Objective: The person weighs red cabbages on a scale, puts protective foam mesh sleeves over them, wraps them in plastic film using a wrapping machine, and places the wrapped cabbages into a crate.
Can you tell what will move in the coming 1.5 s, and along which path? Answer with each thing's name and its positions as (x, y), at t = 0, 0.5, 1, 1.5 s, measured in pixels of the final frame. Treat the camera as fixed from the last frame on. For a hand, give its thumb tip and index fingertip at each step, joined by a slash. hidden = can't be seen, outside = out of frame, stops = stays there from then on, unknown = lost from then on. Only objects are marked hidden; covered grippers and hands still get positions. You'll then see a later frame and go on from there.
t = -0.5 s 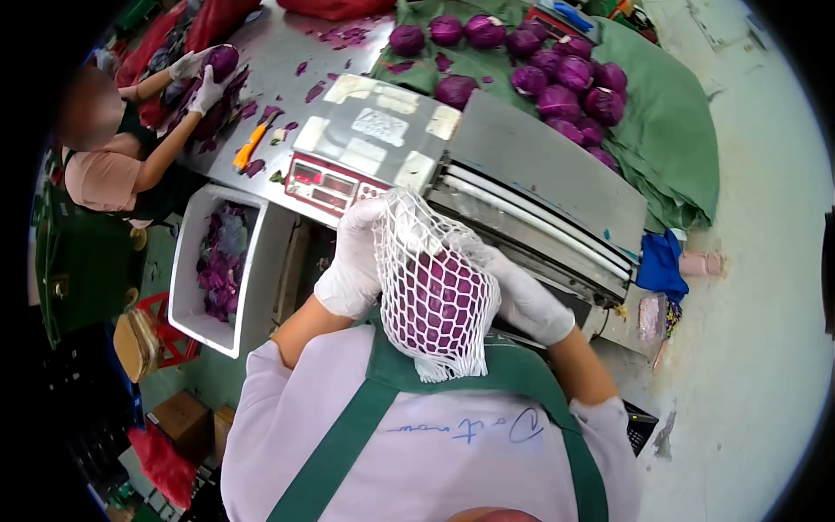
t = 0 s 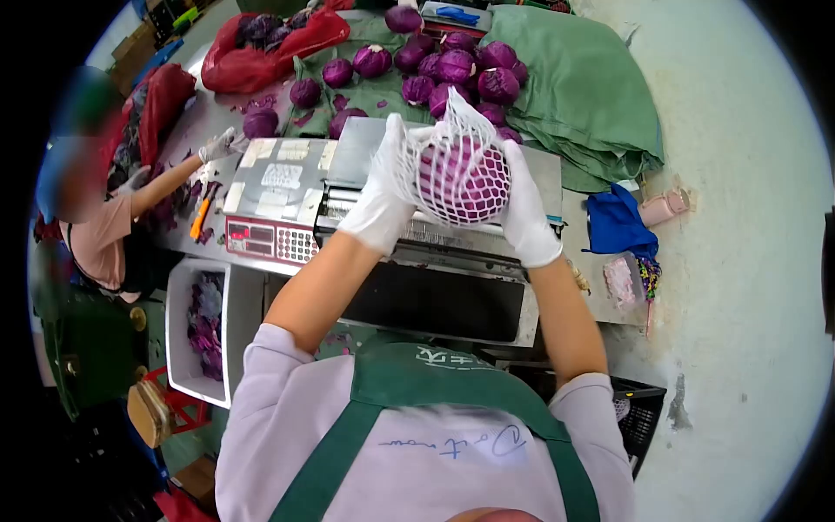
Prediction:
clear plastic wrapping film: hidden (443, 221) (453, 226) (468, 162)
left hand: (400, 116)/(448, 128) (447, 138)/(446, 116) (389, 211)/(410, 203) (442, 190)/(464, 123)
right hand: (506, 138)/(480, 129) (502, 151)/(500, 130) (514, 239)/(514, 236) (498, 177)/(488, 132)

